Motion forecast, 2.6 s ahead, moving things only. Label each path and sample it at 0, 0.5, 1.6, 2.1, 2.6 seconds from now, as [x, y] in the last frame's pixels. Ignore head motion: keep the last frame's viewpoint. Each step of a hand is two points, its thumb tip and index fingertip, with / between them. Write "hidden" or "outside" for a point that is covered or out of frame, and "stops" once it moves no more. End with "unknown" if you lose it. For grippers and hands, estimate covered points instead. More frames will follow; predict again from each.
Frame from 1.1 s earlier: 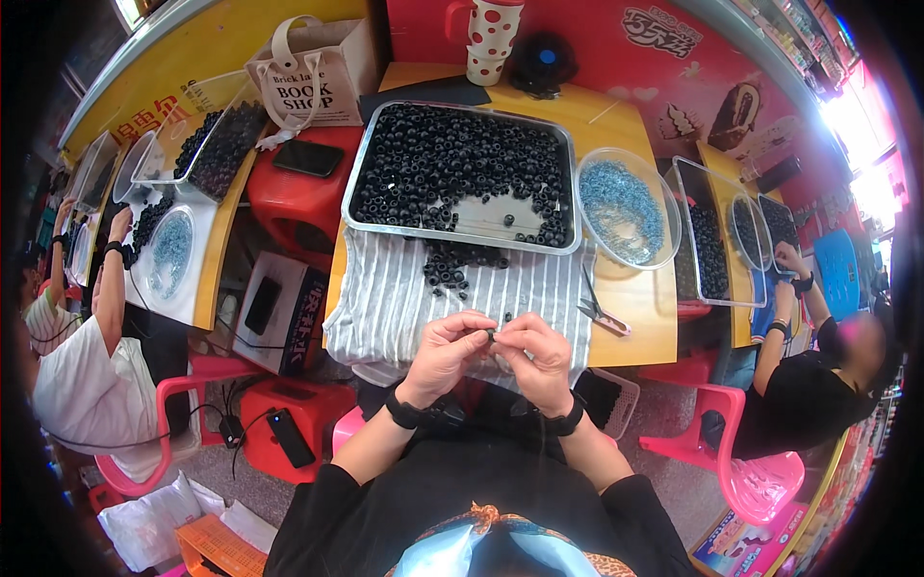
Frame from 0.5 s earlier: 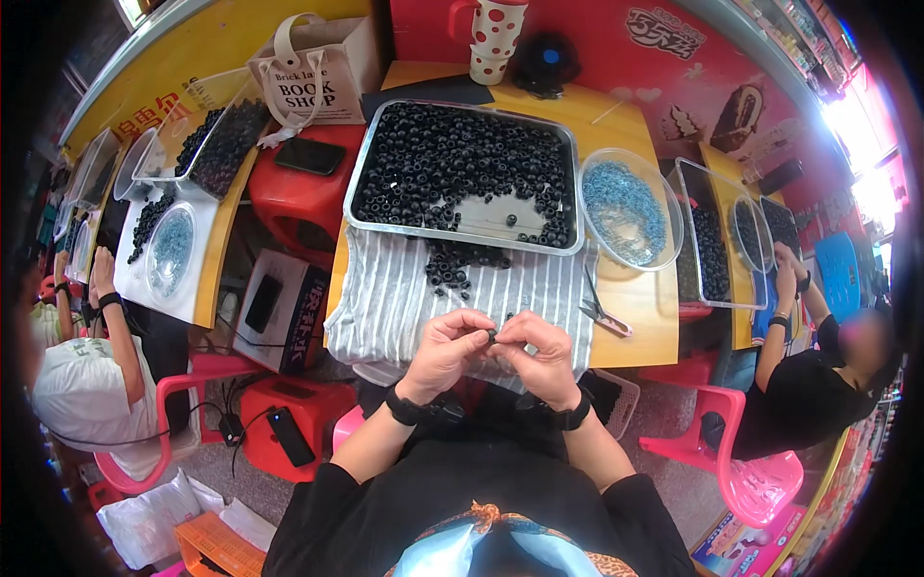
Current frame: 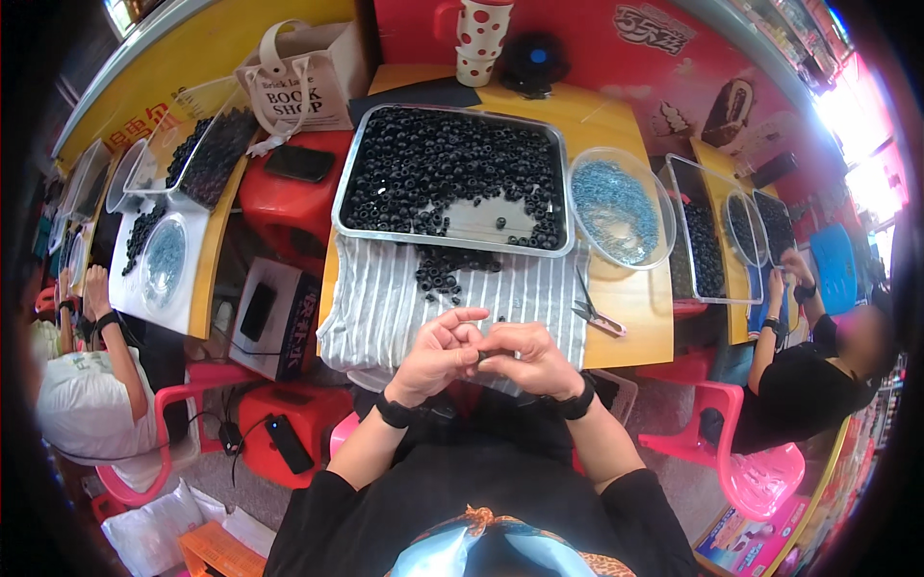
small black bead piece: [484, 355] hidden [484, 341] [479, 329] [482, 331]
left hand: [476, 350]/[486, 313] [474, 338]/[490, 319] [474, 336]/[486, 322] [466, 326]/[480, 321] [469, 326]/[482, 320]
right hand: [484, 366]/[479, 352] [661, 277]/[668, 261] [493, 348]/[484, 327] [523, 308]/[524, 301] [499, 332]/[505, 332]

